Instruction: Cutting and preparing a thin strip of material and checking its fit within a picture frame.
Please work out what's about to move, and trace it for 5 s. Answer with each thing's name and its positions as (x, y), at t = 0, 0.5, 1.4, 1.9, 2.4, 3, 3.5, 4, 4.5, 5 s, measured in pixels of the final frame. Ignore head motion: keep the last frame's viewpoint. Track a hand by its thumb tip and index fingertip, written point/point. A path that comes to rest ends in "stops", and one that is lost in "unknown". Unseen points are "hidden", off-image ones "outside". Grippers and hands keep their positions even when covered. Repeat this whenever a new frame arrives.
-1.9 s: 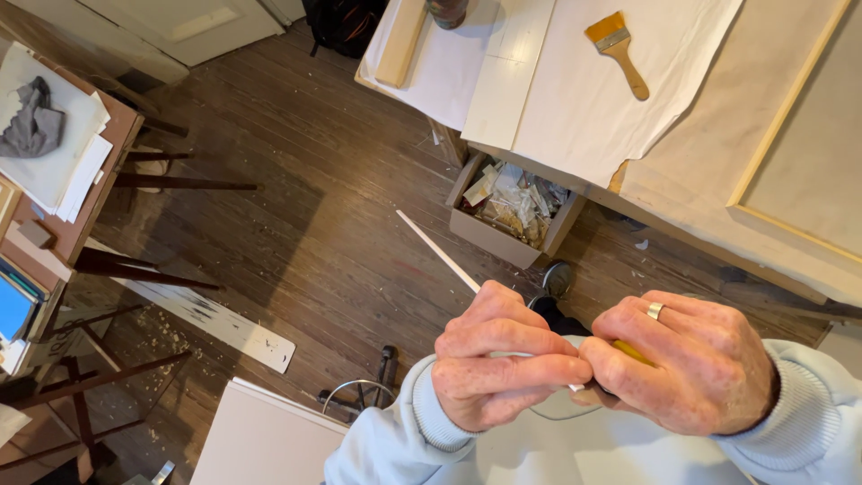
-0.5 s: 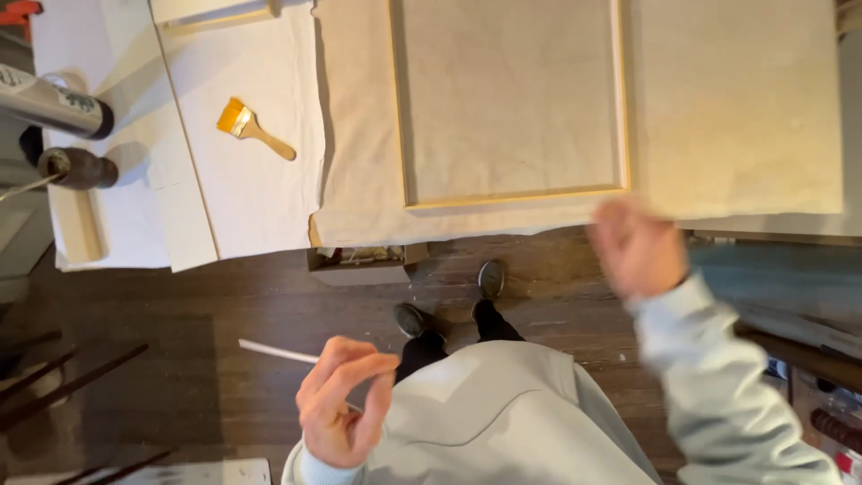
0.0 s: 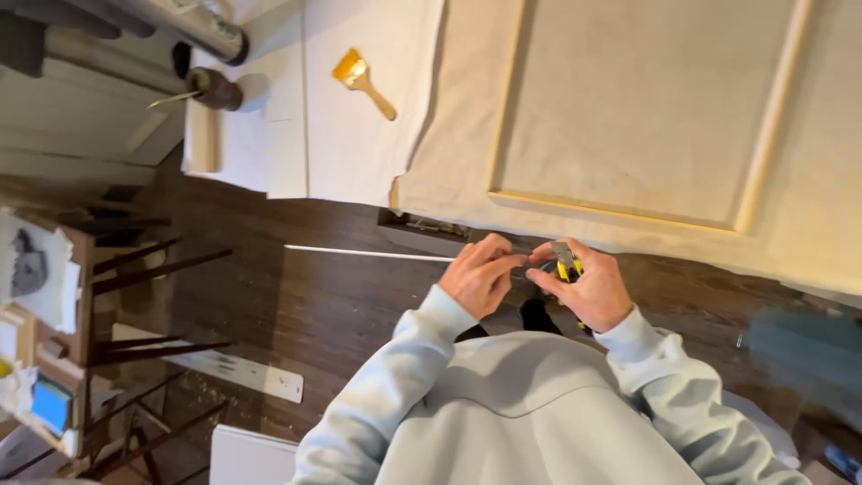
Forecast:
thin white strip: (411, 256) (455, 223) (406, 224) stops
yellow and black utility knife: (570, 269) (584, 252) (594, 318) hidden hidden (156, 224) (218, 248) (193, 242) (202, 245) (153, 243)
roll of white tape: hidden hidden hidden (209, 76) (189, 70) (73, 206) (133, 219) (117, 226) (117, 229) (93, 229)
left hand: (510, 269)/(519, 261) (466, 226)/(475, 221) (252, 238)/(246, 232) (201, 134)/(198, 118) (203, 97)/(203, 93) (126, 239)/(110, 229) (151, 258)/(141, 234) (160, 262)/(144, 248) (137, 269)/(122, 251) (133, 259)/(121, 242)
right hand: (537, 275)/(545, 254) (552, 229)/(569, 224) (583, 285)/(593, 293) unknown

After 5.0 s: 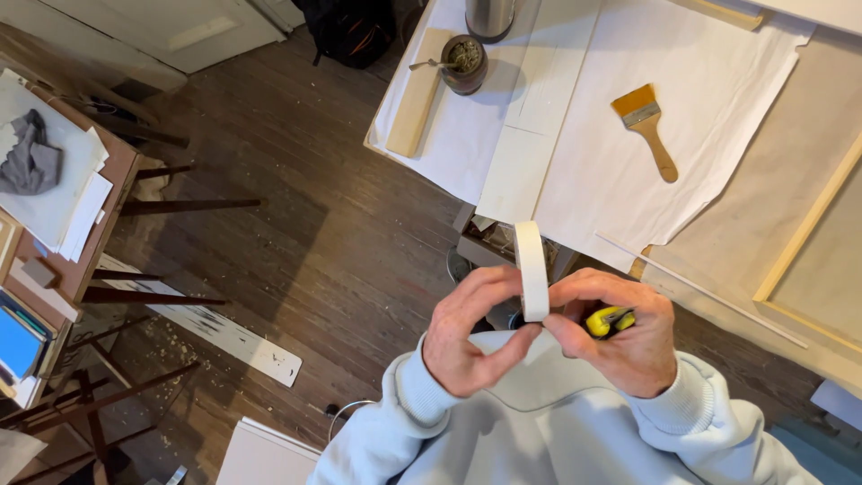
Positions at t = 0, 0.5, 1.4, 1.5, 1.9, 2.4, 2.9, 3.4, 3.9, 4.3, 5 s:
yellow and black utility knife: (609, 321) (559, 297) (523, 237) (524, 230) (513, 200) stops
roll of white tape: (531, 272) (479, 267) (472, 232) (473, 229) (470, 220) (467, 218) stops
left hand: (538, 319)/(533, 291) (506, 299)/(508, 284) (489, 258)/(486, 237) (487, 251)/(482, 229) (483, 225)/(475, 208) (481, 222)/(474, 206) stops
right hand: (540, 315)/(544, 298) (514, 281)/(511, 261) (499, 239)/(502, 236) (500, 231)/(502, 227) (490, 201)/(493, 198) (489, 198)/(493, 195) stops

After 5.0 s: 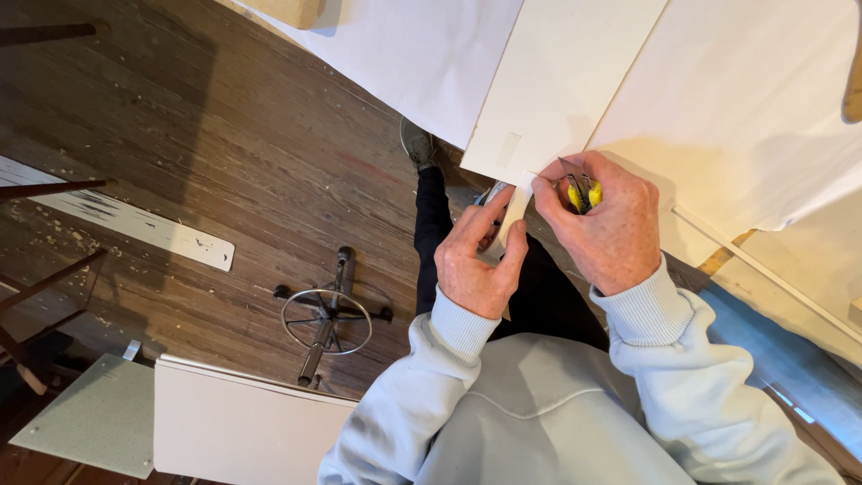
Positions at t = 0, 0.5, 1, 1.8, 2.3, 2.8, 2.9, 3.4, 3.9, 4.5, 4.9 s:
yellow and black utility knife: (582, 194) (581, 193) (582, 195) (597, 197) (603, 219) (590, 234) (578, 237) (572, 224) (579, 226) stops
roll of white tape: (505, 220) (503, 220) (504, 222) (498, 223) (499, 222) (479, 221) stops
left hand: (523, 223)/(514, 190) (523, 225)/(513, 191) (523, 225)/(513, 192) (515, 232)/(474, 187) (544, 215)/(478, 185) (549, 217)/(484, 192) (548, 220)/(483, 192) (542, 213)/(484, 195) (542, 211)/(485, 195) (543, 212)/(485, 194) (545, 224)/(481, 193)
right hand: (538, 181)/(548, 180) (538, 182)/(548, 181) (535, 182)/(552, 173) (561, 201)/(570, 161) (599, 236)/(586, 197) (603, 262)/(572, 201) (594, 256)/(568, 211) (587, 250)/(549, 217) stops

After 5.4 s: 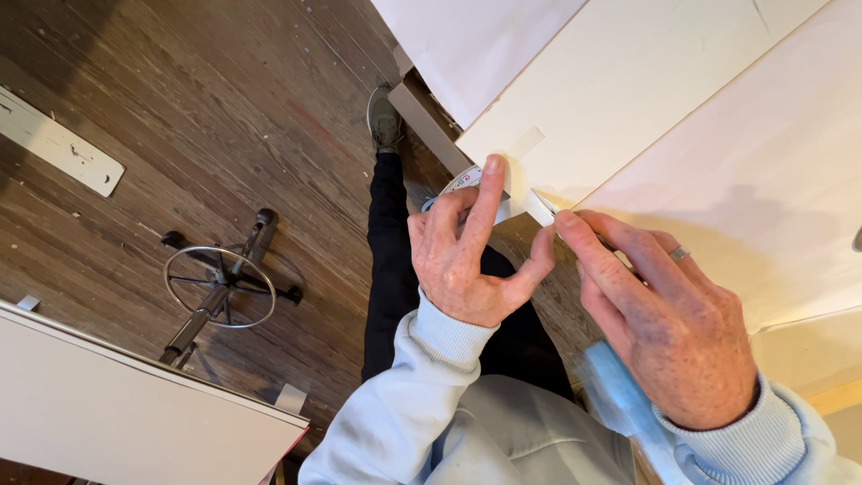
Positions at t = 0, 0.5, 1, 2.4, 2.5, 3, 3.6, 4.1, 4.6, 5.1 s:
yellow and black utility knife: (603, 245) (611, 252) (570, 230) (592, 247) (595, 250) (594, 248) (602, 257) (549, 220) (542, 219) (536, 219)
right hand: (599, 279)/(568, 221) (608, 282)/(574, 222) (595, 282)/(575, 233) (580, 268)/(555, 217) (582, 267)/(554, 217) (589, 274)/(558, 220) (598, 280)/(567, 227) (579, 273)/(560, 226) stops

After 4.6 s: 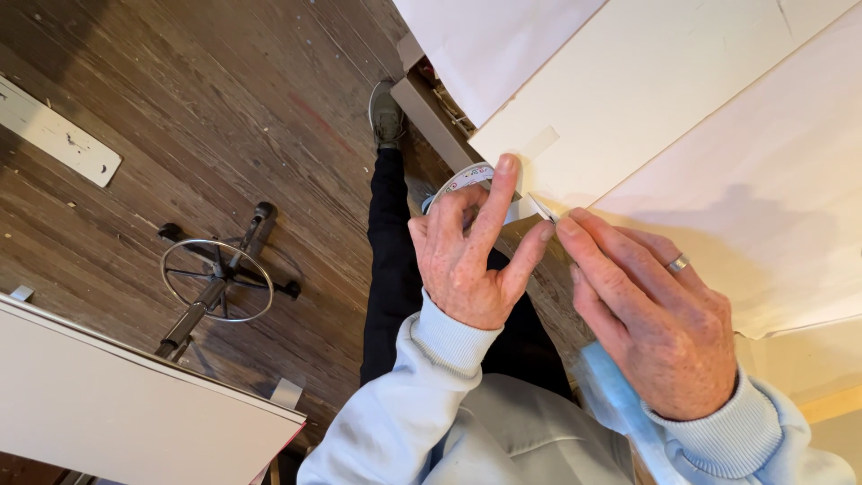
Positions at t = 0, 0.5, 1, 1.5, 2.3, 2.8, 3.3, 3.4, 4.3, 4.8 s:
yellow and black utility knife: (554, 218) (548, 218) (605, 256) (606, 258) (616, 270) (643, 163) (643, 153) (639, 136) (568, 391) (549, 318)
roll of white tape: (475, 194) (474, 195) (475, 195) (472, 195) (478, 190) (526, 210) (528, 219) (514, 193) outside hidden
left hand: (552, 225)/(511, 160) (544, 230)/(508, 160) (546, 228)/(508, 158) (543, 228)/(505, 158) (544, 219)/(508, 149) (540, 226)/(522, 172) (531, 252)/(507, 186) (507, 246)/(509, 190) outside outside
right hand: (585, 268)/(568, 223) (588, 271)/(565, 221) (591, 270)/(565, 221) (595, 271)/(566, 223) (605, 279)/(615, 216) (597, 186)/(648, 125) (604, 174)/(648, 106) (602, 170)/(642, 107) (530, 374)/(581, 337) (526, 318)/(575, 280)

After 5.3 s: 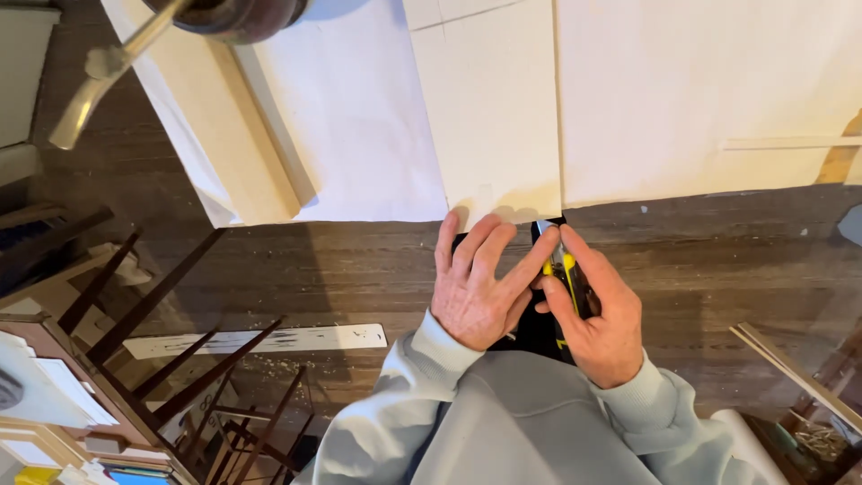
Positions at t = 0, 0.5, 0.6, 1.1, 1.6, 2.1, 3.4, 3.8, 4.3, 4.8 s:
yellow and black utility knife: (563, 273) (569, 265) (568, 264) (566, 257) (567, 257) (565, 259) (734, 226) (745, 213) (741, 212) (739, 209)
small cut piece of white tape: hidden hidden hidden hidden (544, 213) (540, 220) (714, 158) (721, 154) (712, 153) (708, 149)
left hand: (535, 264)/(558, 235) (534, 253)/(560, 219) (532, 252)/(558, 217) (525, 251)/(550, 214) (521, 245)/(543, 210) (515, 243)/(535, 212) (686, 205)/(715, 168) (679, 196)/(705, 154) (679, 199)/(711, 155) (691, 207)/(715, 152)
right hand: (549, 278)/(566, 226) (556, 269)/(568, 219) (555, 268)/(567, 217) (558, 264)/(563, 213) (557, 261)/(561, 212) (551, 264)/(553, 218) (715, 222)/(750, 173) (726, 215)/(761, 168) (717, 209)/(754, 162) (714, 205)/(751, 158)

